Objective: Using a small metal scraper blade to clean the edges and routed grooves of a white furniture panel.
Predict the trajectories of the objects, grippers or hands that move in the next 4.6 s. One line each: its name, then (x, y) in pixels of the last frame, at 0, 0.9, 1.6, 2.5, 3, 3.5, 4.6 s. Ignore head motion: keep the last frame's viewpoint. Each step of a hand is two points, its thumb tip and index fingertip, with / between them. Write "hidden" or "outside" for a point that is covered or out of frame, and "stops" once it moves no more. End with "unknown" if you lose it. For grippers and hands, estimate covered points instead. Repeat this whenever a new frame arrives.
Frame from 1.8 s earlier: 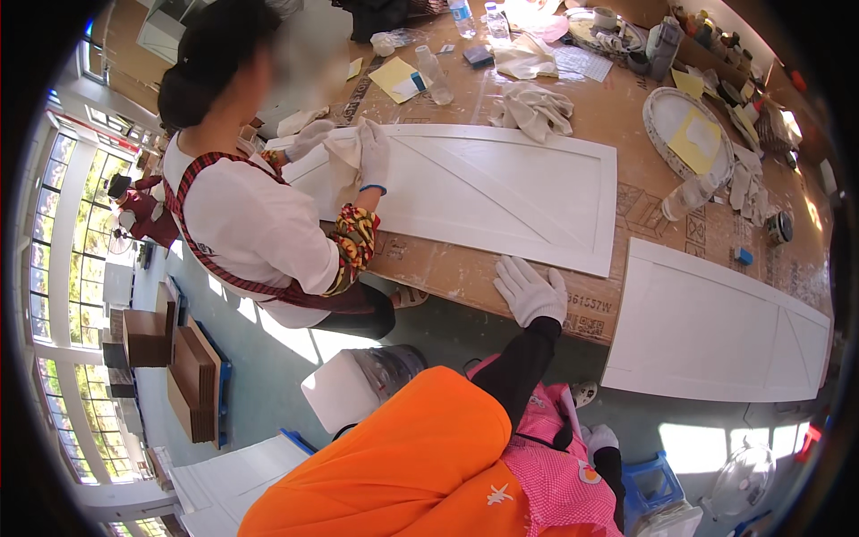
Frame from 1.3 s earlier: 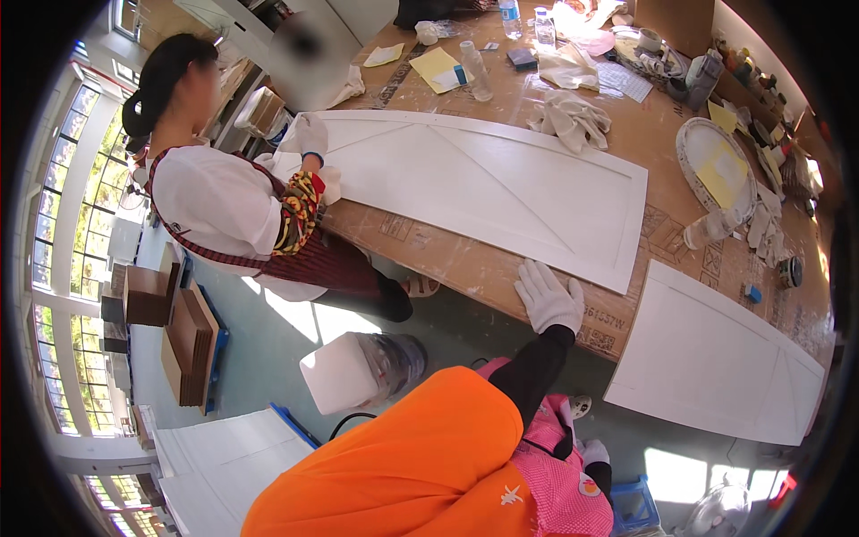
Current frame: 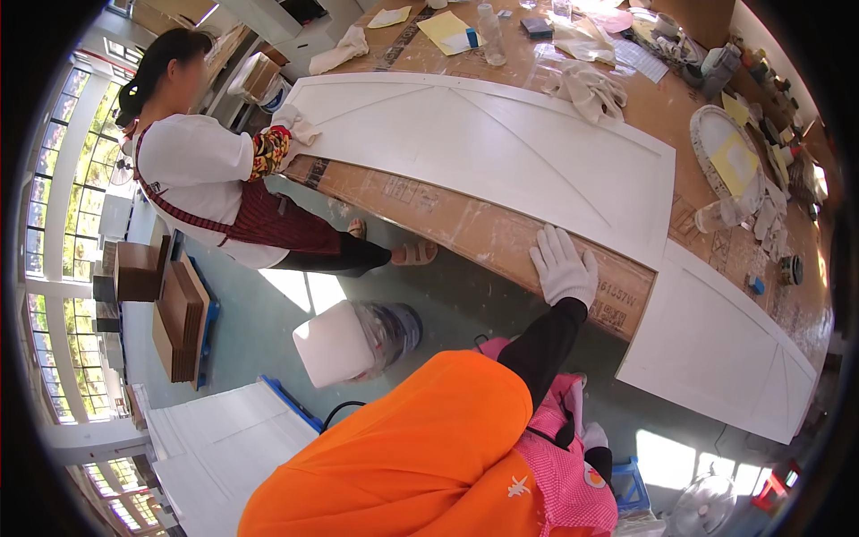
small metal scraper blade: hidden hidden (621, 446) (736, 421) (726, 410) (745, 420) (749, 424)
right hand: (577, 423)/(581, 432) (568, 435)/(572, 449) (623, 452)/(621, 449) (736, 426)/(737, 424) (723, 423)/(732, 410) (737, 425)/(746, 417) (742, 433)/(750, 423)

